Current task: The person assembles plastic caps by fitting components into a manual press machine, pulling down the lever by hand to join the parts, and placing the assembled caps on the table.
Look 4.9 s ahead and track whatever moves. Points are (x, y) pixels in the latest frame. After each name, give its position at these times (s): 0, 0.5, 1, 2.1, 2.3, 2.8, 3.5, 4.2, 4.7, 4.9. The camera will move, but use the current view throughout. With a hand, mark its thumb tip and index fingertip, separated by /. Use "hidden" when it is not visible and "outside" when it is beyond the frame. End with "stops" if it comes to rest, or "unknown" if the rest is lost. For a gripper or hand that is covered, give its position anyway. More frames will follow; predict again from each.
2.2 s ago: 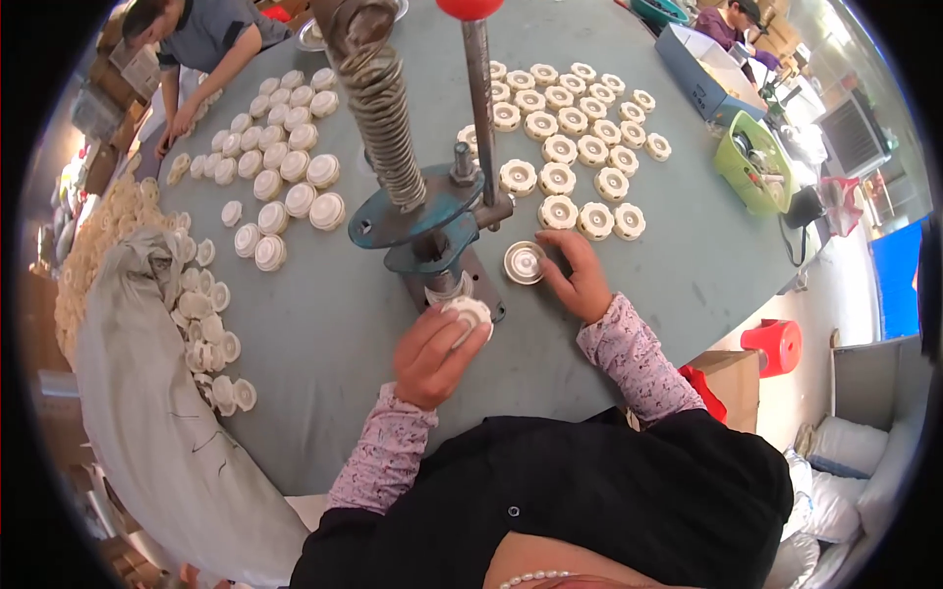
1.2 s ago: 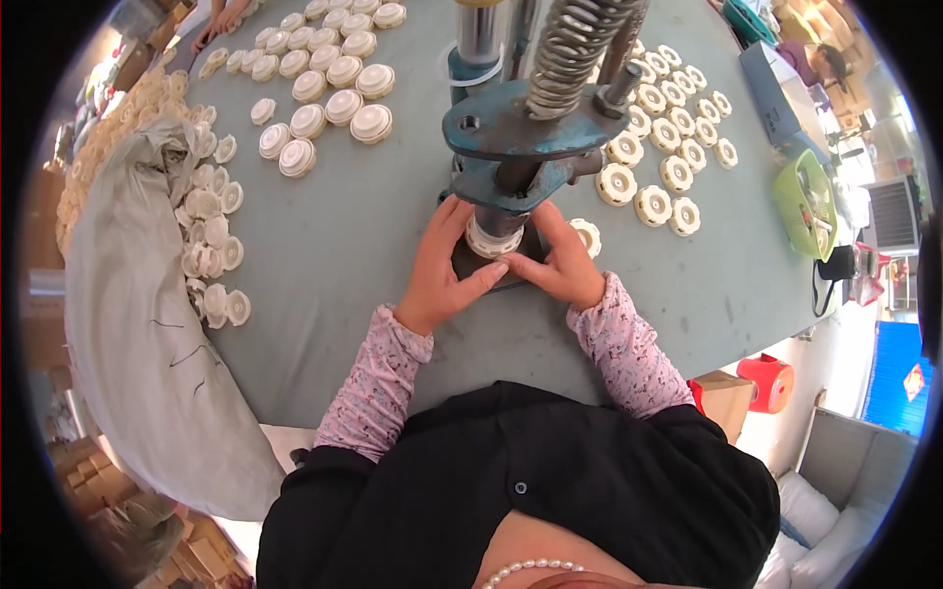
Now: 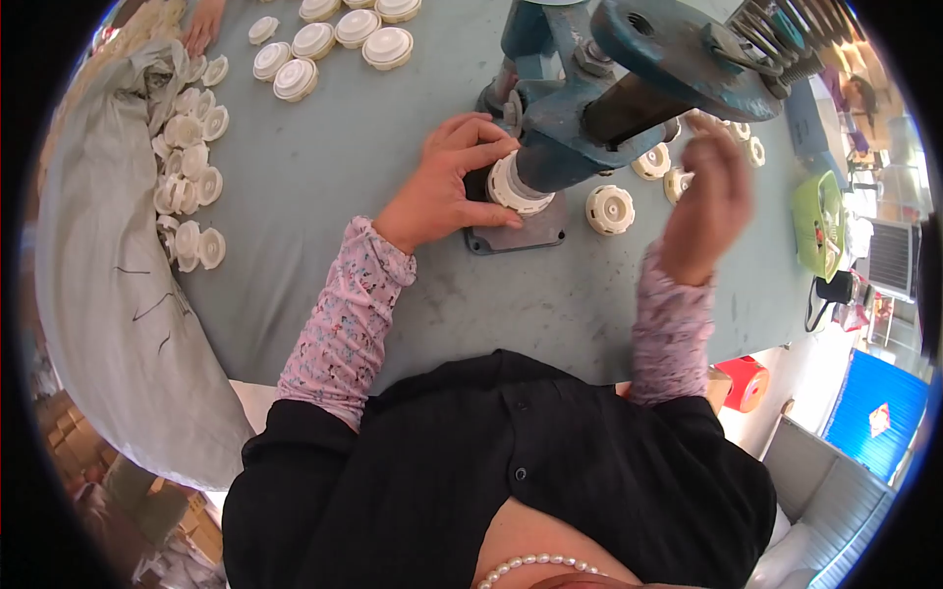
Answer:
press lever with red knob: hidden (674, 263) (736, 266) hidden hidden hidden hidden hidden (784, 42) (786, 131)
white plastic cap: (516, 186) (516, 187) (634, 194) stops
white plastic cap: (387, 47) (387, 47) (424, 76) (527, 196) (519, 187) stops
left hand: (515, 227)/(520, 156) (507, 224)/(514, 147) (432, 94)/(424, 73) (511, 243)/(529, 196) (534, 225)/(511, 141) (543, 210)/(515, 149) (549, 210)/(503, 145) (533, 216)/(519, 146) (519, 219)/(529, 144) (516, 222)/(528, 148)
right hand: (701, 144)/(695, 118) (624, 416)/(668, 383) (788, 430)/(790, 423) (522, 230)/(536, 157) (526, 221)/(535, 157) (552, 219)/(537, 159) (543, 225)/(530, 153) (555, 233)/(537, 154) unknown

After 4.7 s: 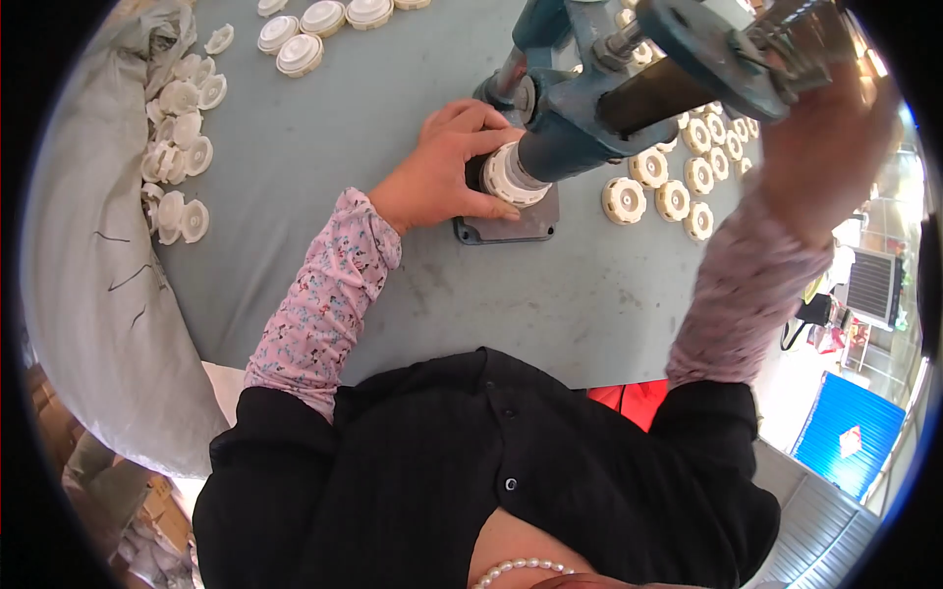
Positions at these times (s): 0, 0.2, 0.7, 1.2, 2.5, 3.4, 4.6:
press lever with red knob: (788, 66) (782, 147) (607, 204) (766, 4) (766, 4) (766, 4) (614, 202)
white plastic cap: (513, 177) (512, 177) (611, 175) stops
white plastic cap: (299, 54) (299, 54) (299, 54) (338, 113) (510, 172) stops
left hand: (507, 215)/(523, 141) (504, 218)/(522, 145) (423, 101)/(411, 45) (350, 108)/(339, 90) (515, 213)/(512, 133) (512, 210)/(524, 134) (527, 187)/(491, 125)

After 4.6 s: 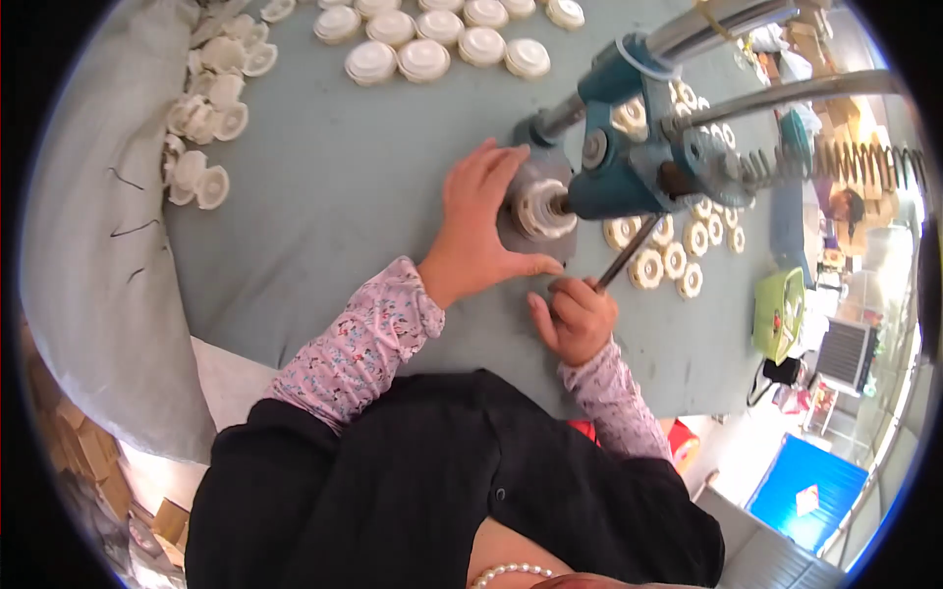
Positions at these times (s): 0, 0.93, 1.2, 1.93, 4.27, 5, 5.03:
press lever with red knob: (625, 256) (737, 102) (737, 102) hidden hidden (747, 292) (764, 275)
white plastic cap: (542, 209) (589, 248) (629, 254) stops
white plastic cap: (370, 62) (433, 125) (518, 209) (533, 209) (551, 222) (628, 262) (628, 262)
white plastic cap: (423, 60) (423, 60) (423, 60) (423, 60) (423, 60) (486, 118) (485, 127)
left hand: (552, 232)/(530, 167) (441, 141)/(422, 105) (498, 231)/(522, 191) (538, 241)/(541, 175) (554, 262)/(574, 200) (491, 118)/(482, 91) (494, 124)/(484, 96)
right hand: (531, 297)/(560, 313) (575, 255)/(601, 213) (597, 264)/(639, 225) (531, 247)/(557, 191) (920, 285)/(878, 250) (734, 388)/(731, 361) (735, 368)/(741, 332)

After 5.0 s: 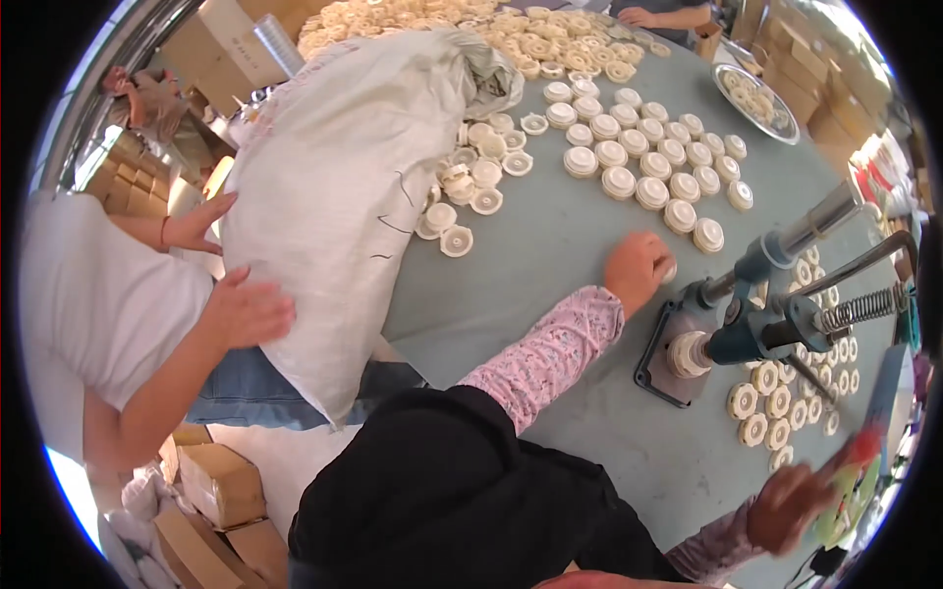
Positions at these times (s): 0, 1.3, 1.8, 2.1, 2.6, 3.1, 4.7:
press lever with red knob: (825, 395) (860, 283) stops
white plastic cap: (665, 269) (696, 350) (696, 347) (697, 338) (699, 340) (694, 346) (703, 354)
left hand: (671, 270)/(669, 246) (686, 376)/(706, 337) (696, 371)/(702, 319) (696, 361)/(704, 313) (695, 360)/(701, 312) (694, 371)/(703, 321) (703, 378)/(711, 324)
right hand: (794, 505)/(807, 471) (691, 376)/(721, 340) (690, 374)/(718, 339) (692, 367)/(722, 332) (689, 371)/(720, 333) (687, 380)/(717, 340) (697, 387)/(727, 349)

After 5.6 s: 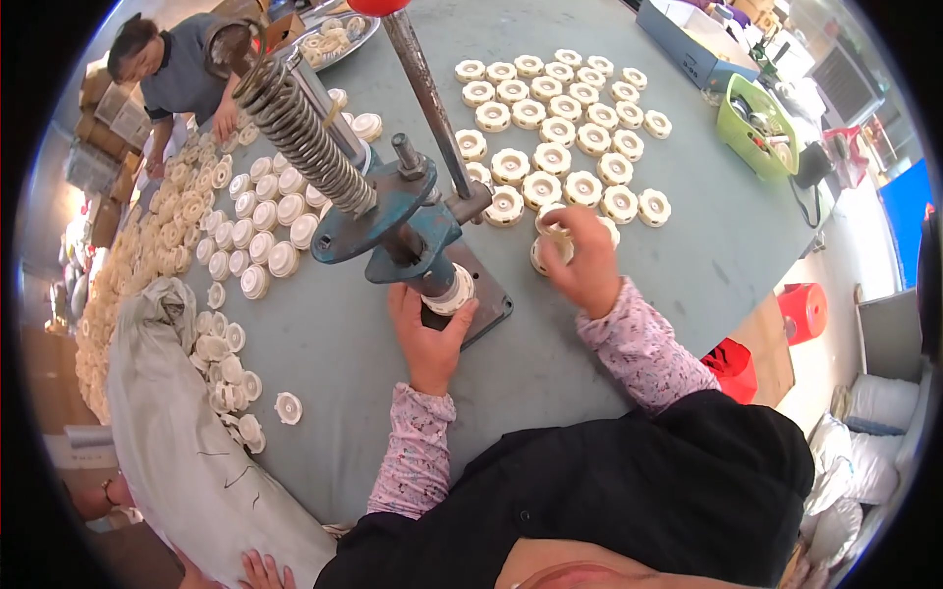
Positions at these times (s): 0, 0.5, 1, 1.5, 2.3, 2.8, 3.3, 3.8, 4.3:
press lever with red knob: (427, 96) (427, 96) hidden hidden hidden (497, 307) (521, 279) (517, 284) (487, 335)
white plastic cap: (556, 224) (551, 198) (540, 212) stops
white plastic cap: (448, 290) (446, 292) (472, 283) (471, 287) (474, 283) (468, 283) stops
left hand: (474, 307)/(434, 271) (471, 306)/(436, 275) (484, 308)/(445, 262) (490, 305)/(437, 261) (487, 305)/(437, 265) (479, 314)/(433, 272) (448, 296)/(415, 239) (484, 306)/(436, 262) (389, 207)/(365, 181)
right hand: (542, 242)/(544, 222) (548, 225)/(572, 180) (489, 272)/(474, 242) (487, 279)/(467, 258) (572, 124)/(544, 125) (602, 426)/(646, 374) (536, 370)/(577, 363) (537, 370)/(576, 366) (694, 418)/(679, 404)

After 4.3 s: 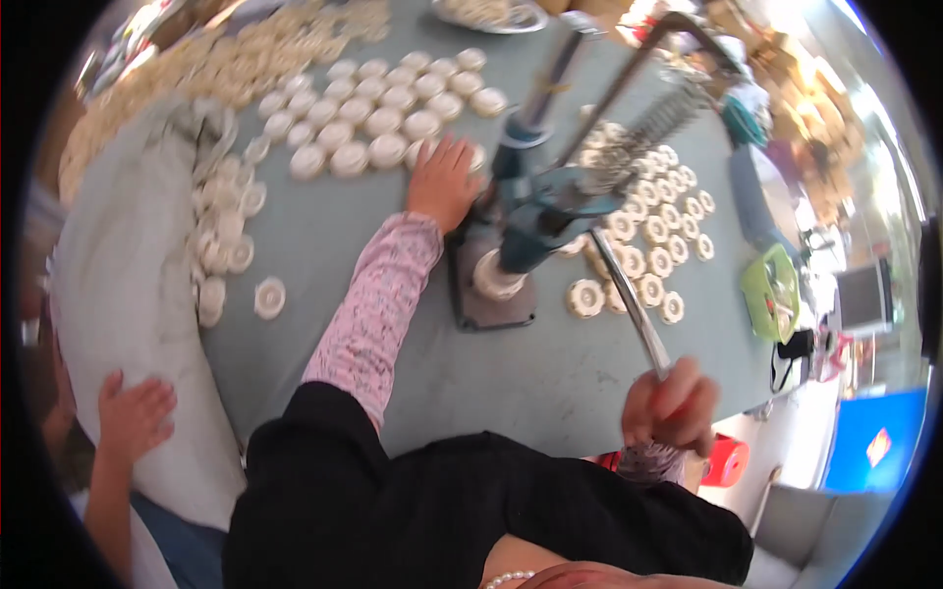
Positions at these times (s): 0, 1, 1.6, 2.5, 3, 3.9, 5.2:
press lever with red knob: (634, 309) (638, 132) (638, 132) hidden hidden (662, 97) hidden
white plastic cap: (498, 274) (584, 258) stops
white plastic cap: (470, 156) (422, 239) (502, 272) stops
white plastic cap: (428, 155) (428, 155) (428, 155) (428, 155) (428, 155) (436, 201) (501, 270)
left hand: (474, 176)/(470, 142) (425, 245)/(414, 220) (507, 298)/(493, 245) (513, 299)/(508, 248) (514, 298)/(506, 243) (441, 213)/(428, 192) (513, 296)/(497, 237)
right hand: (678, 455)/(677, 436) (581, 277)/(598, 242) (505, 300)/(524, 250) (667, 180)/(665, 156) unknown

